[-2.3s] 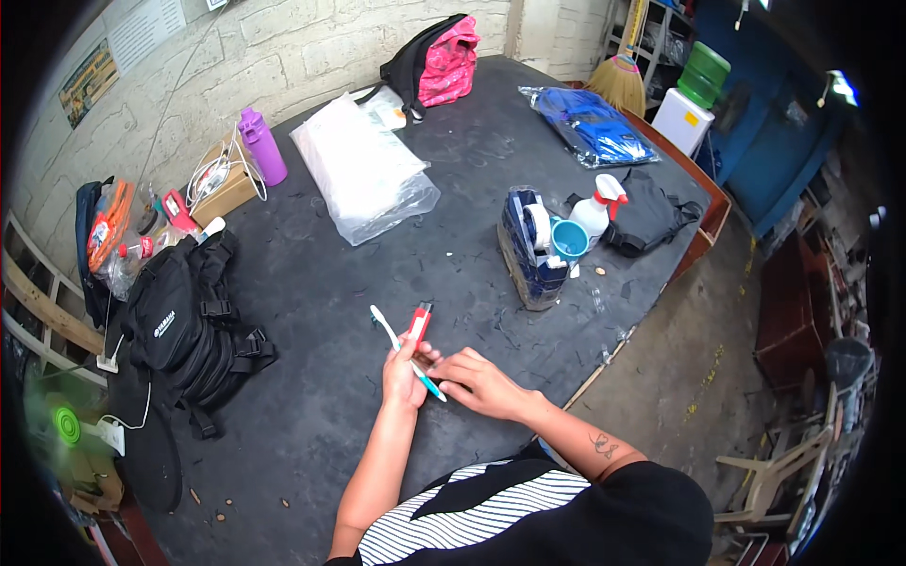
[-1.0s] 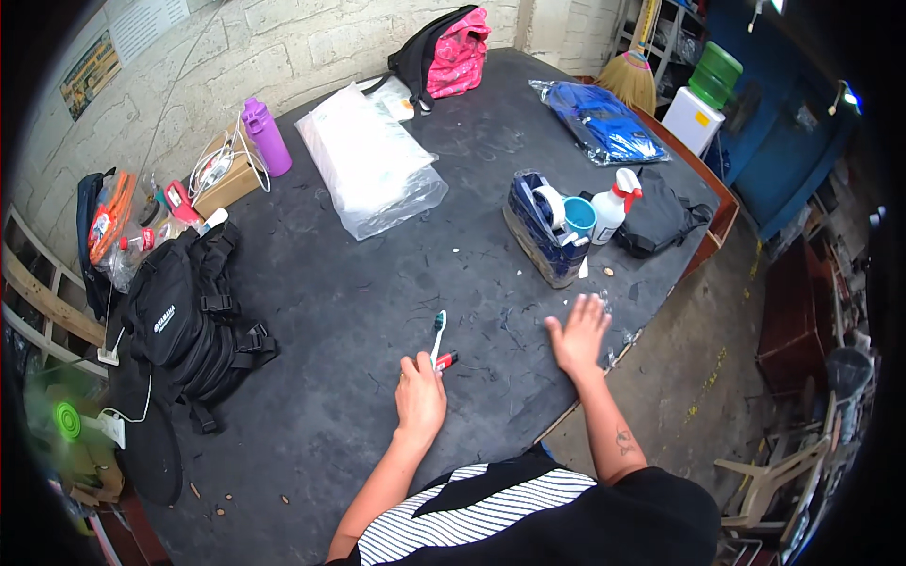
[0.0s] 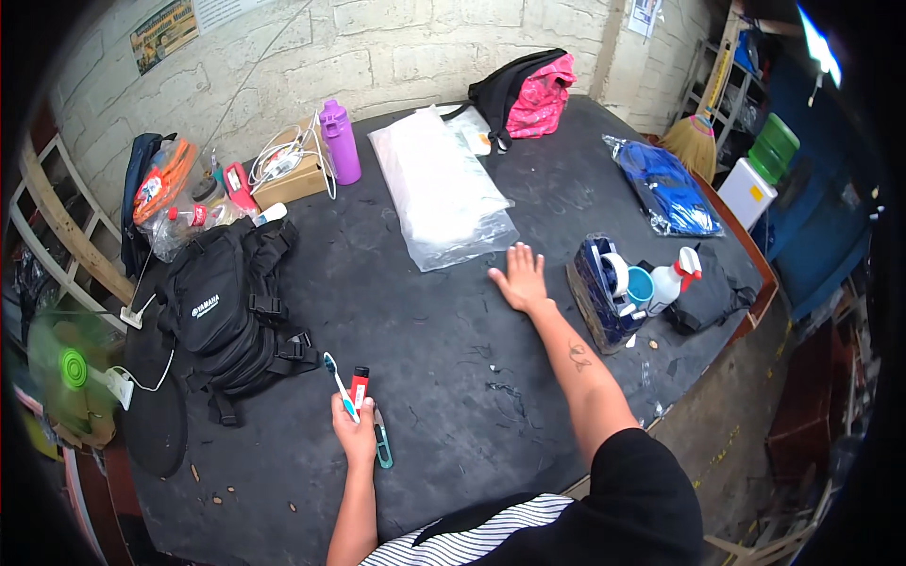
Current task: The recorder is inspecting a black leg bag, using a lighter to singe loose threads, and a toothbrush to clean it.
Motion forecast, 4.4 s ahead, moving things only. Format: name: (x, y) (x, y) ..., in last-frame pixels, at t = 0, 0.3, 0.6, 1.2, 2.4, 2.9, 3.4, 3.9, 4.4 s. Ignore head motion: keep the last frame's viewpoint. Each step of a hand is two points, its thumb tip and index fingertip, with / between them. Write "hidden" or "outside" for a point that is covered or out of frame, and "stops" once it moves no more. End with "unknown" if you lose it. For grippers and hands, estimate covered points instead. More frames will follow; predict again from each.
bunch of toothbrush, red lighter and teal thread snips: (355, 403) (358, 404) (358, 406) (357, 402) (335, 420) (344, 427) (347, 426) (317, 423) (376, 344)
left hand: (366, 399)/(357, 399) (367, 399)/(356, 397) (368, 399)/(358, 396) (369, 396)/(358, 394) (341, 410)/(333, 409) (353, 420)/(342, 420) (359, 418)/(346, 417) (328, 405)/(319, 405) (389, 334)/(377, 331)
right hand: (490, 273)/(511, 250) (432, 356)/(415, 319) (526, 321)/(532, 291) (543, 451)/(584, 409) (440, 407)/(440, 353) (355, 249)/(386, 221) (310, 251)/(324, 221) (375, 439)/(347, 398) (433, 435)/(439, 391)

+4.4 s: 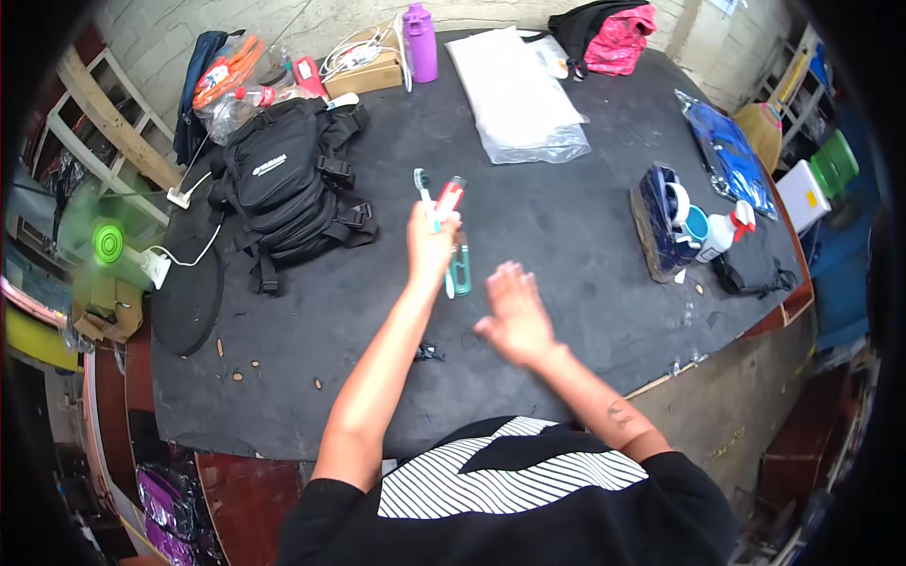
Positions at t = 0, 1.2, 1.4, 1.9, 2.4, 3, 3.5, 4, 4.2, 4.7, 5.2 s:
bunch of toothbrush, red lighter and teal thread snips: (443, 219) (529, 264) stops
clump of dark thread scraps: (428, 351) (428, 351) (428, 351) (428, 351) (428, 351) (428, 351) (428, 351) (428, 351) (428, 351) (396, 338) (403, 344)
left hand: (455, 214)/(444, 209) (269, 355)/(244, 338) (330, 354)/(317, 314) (258, 227)/(238, 220) (268, 233)/(249, 219) (230, 355)/(239, 335) (340, 346)/(311, 317) (249, 260)/(240, 247) (258, 266)/(244, 255) (355, 357)/(349, 313) (279, 373)/(254, 363)
right hand: (479, 327)/(493, 283) (360, 382)/(360, 319) (350, 378)/(344, 324) (364, 376)/(355, 329) (358, 377)/(358, 334) (358, 361)/(360, 328) (356, 355)/(361, 310) (365, 343)/(365, 314) (372, 341)/(367, 316) (361, 292)/(352, 279) (390, 460)/(357, 433)

